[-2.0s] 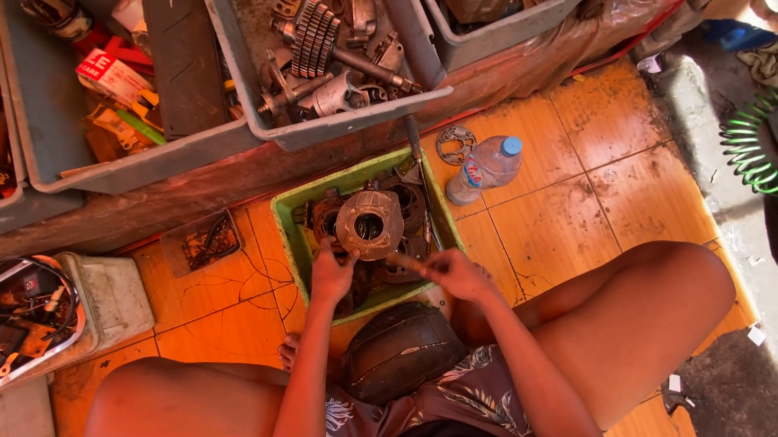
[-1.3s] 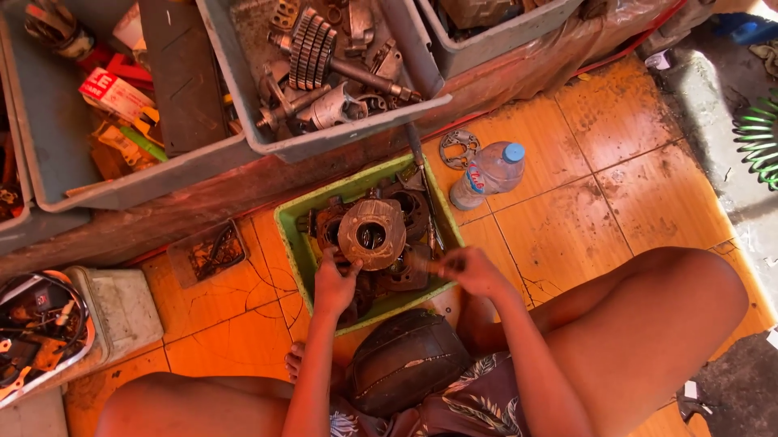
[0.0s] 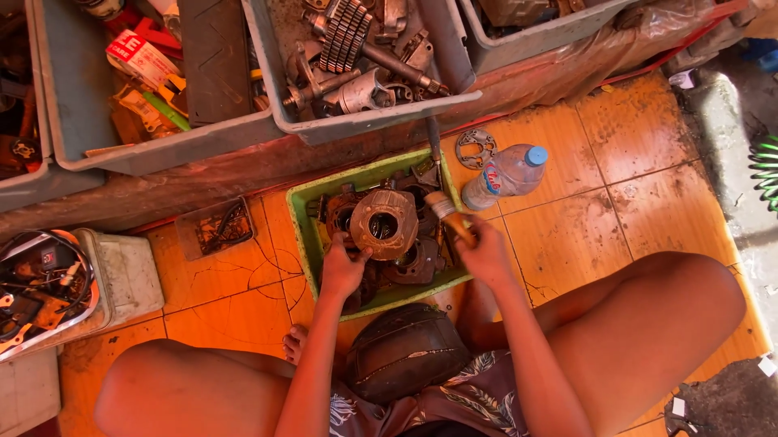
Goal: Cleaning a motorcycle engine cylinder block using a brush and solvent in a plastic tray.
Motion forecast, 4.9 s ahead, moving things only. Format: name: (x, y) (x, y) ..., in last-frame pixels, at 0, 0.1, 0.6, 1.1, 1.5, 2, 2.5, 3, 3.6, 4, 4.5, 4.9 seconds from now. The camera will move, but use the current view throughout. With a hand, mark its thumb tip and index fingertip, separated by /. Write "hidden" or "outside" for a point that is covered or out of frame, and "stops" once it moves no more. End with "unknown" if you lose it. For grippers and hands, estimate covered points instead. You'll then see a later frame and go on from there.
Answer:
paintbrush with orange-tipped handle: (450, 216) (428, 233) (411, 221) (403, 207) (393, 198) (395, 184) (379, 190) (369, 216) (384, 212) (372, 206) (389, 221) (395, 221)
left hand: (370, 247)/(350, 236) (373, 246)/(352, 236) (380, 243)/(352, 229) (382, 247)/(356, 231) (382, 250)/(355, 233) (382, 249)/(351, 235) (380, 251)/(353, 238) (349, 241)/(337, 239) (346, 242)/(335, 240) (346, 242)/(335, 241) (346, 240)/(336, 240) (350, 239)/(339, 236)
right hand: (456, 241)/(460, 219) (439, 257)/(437, 235) (423, 227)/(425, 211) (400, 214)/(406, 207) (387, 204)/(386, 198) (386, 183)/(394, 183) (373, 199)/(371, 190) (366, 222)/(366, 218) (377, 218)/(378, 210) (364, 211)/(368, 197) (386, 226)/(400, 238) (384, 228)/(390, 227)

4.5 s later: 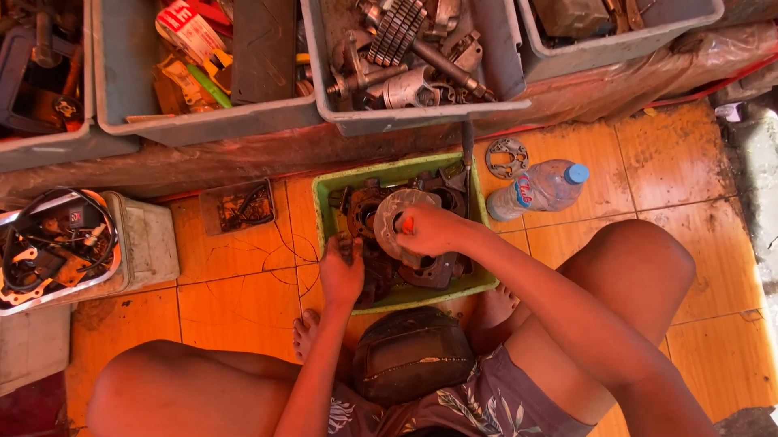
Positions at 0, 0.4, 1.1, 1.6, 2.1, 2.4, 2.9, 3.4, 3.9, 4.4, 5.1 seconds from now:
paintbrush with orange-tipped handle: (405, 226) (411, 227) (436, 210) (444, 214) (437, 210) (436, 198) (402, 193) (408, 183) (432, 177) (441, 177) (411, 231)
left hand: (358, 239)/(347, 238) (361, 238)/(351, 234) (379, 243)/(362, 222) (387, 248)/(378, 224) (391, 256)/(389, 242) (392, 255)/(391, 240) (407, 257)/(395, 239) (409, 257)/(396, 236) (402, 247)/(355, 224) (386, 248)/(361, 233) (387, 249)/(364, 232)
right hand: (401, 230)/(414, 244) (400, 233)/(405, 232) (436, 217)/(435, 211) (435, 224)/(433, 214) (437, 212)/(435, 199) (437, 203)/(436, 188) (400, 200)/(401, 181) (405, 191)/(407, 182) (430, 179)/(434, 168) (437, 180)/(440, 168) (408, 239)/(406, 237)

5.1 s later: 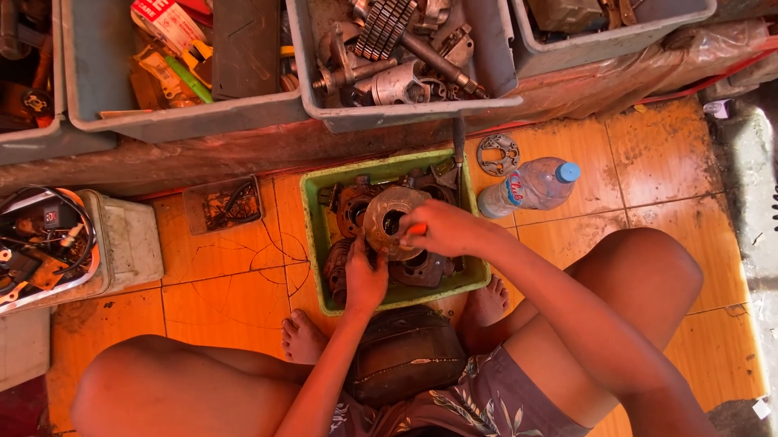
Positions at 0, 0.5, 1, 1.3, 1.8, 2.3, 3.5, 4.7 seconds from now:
paintbrush with orange-tipped handle: (410, 231) (408, 227) (415, 218) (409, 232) (404, 242) (398, 250) (418, 202) (395, 246)
right hand: (406, 239)/(404, 237) (407, 224)/(412, 225) (422, 226)/(421, 221) (414, 233)/(414, 228) (408, 260)/(395, 248) (408, 264)/(393, 251) (414, 208)/(414, 188) (399, 252)/(388, 243)

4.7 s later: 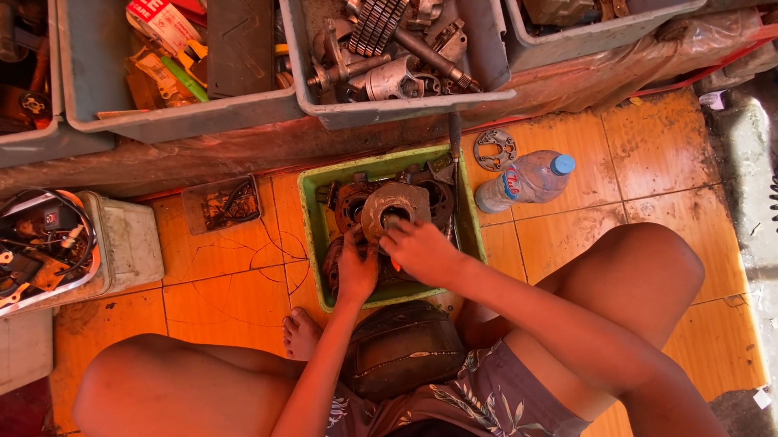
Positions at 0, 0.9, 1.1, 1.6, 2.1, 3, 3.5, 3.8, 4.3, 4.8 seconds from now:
paintbrush with orange-tipped handle: (394, 243) (399, 223) (393, 224) (391, 215) (403, 218) (411, 222) (403, 220) (406, 214) (415, 216) (415, 202)
left hand: (373, 240)/(362, 225) (372, 237)/(360, 226) (372, 238)/(359, 225) (366, 233)/(358, 220) (370, 248)/(360, 229) (354, 259)/(362, 229) stops
right hand: (398, 248)/(387, 240) (402, 228)/(403, 227) (391, 232)/(397, 230) (392, 224)/(407, 225) (403, 220)/(424, 226) (399, 235)/(401, 226) (398, 226)/(398, 222) (403, 221)/(410, 224) (408, 222)/(411, 221) (406, 209)/(407, 197)

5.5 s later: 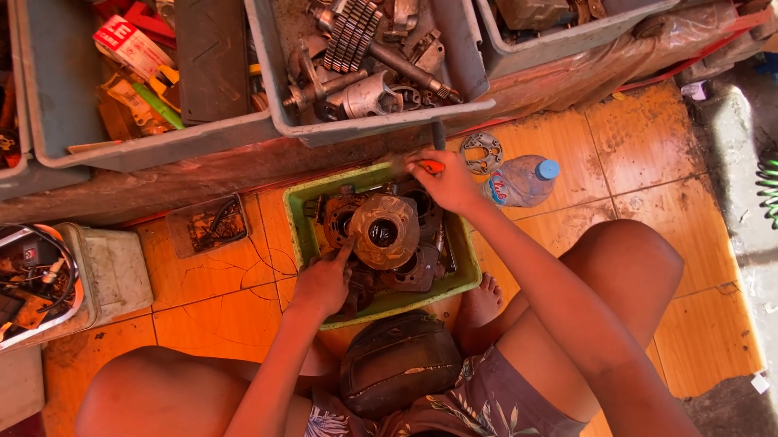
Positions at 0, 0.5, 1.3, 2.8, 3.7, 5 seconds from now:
finned metal engine cylinder block: (383, 233) (383, 233) (379, 232) (380, 231) (378, 238) (385, 257)
paintbrush with orange-tipped handle: (417, 166) (414, 176) (447, 205) (464, 237) (427, 214) (403, 251)
left hand: (348, 272)/(353, 238) (349, 271)/(350, 235) (344, 262)/(334, 236) (370, 229)/(347, 206) (365, 236)/(348, 213) (358, 252)/(364, 233)
right hand: (410, 166)/(408, 161) (411, 177)/(408, 175) (439, 208)/(441, 199) (455, 239)/(448, 246) (403, 212)/(413, 215) (389, 254)/(413, 238)

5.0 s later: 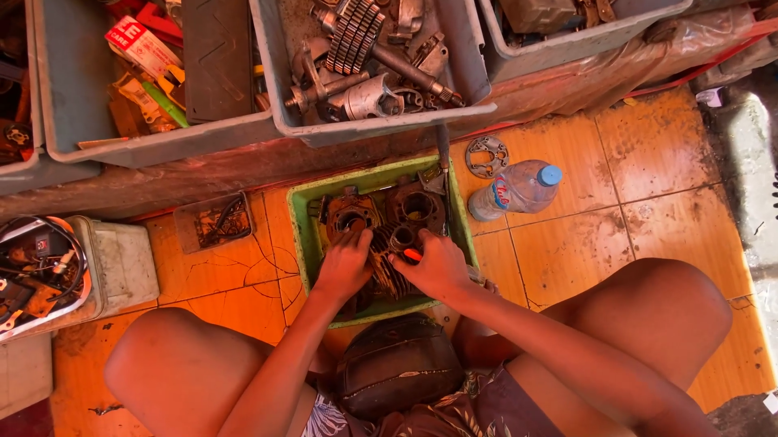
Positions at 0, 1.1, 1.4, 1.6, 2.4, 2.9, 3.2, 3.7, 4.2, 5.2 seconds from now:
paintbrush with orange-tipped handle: (406, 252) (409, 227) (404, 226) (380, 257) (376, 237) (382, 236) (376, 248) (379, 250) (384, 243) (391, 257)
left hand: (363, 253)/(369, 234) (398, 272)/(366, 255) (407, 276)/(369, 249) (396, 278)/(375, 254) (398, 275)/(363, 248) (402, 283)/(365, 247) stops
right hand: (392, 255)/(417, 240) (407, 228)/(412, 221) (388, 220)/(396, 217) (373, 265)/(376, 263) (365, 228)/(395, 250) (372, 240)/(393, 248) (367, 243)/(387, 259) (374, 251)/(382, 260) (370, 244)/(385, 255) (378, 257)/(390, 268)

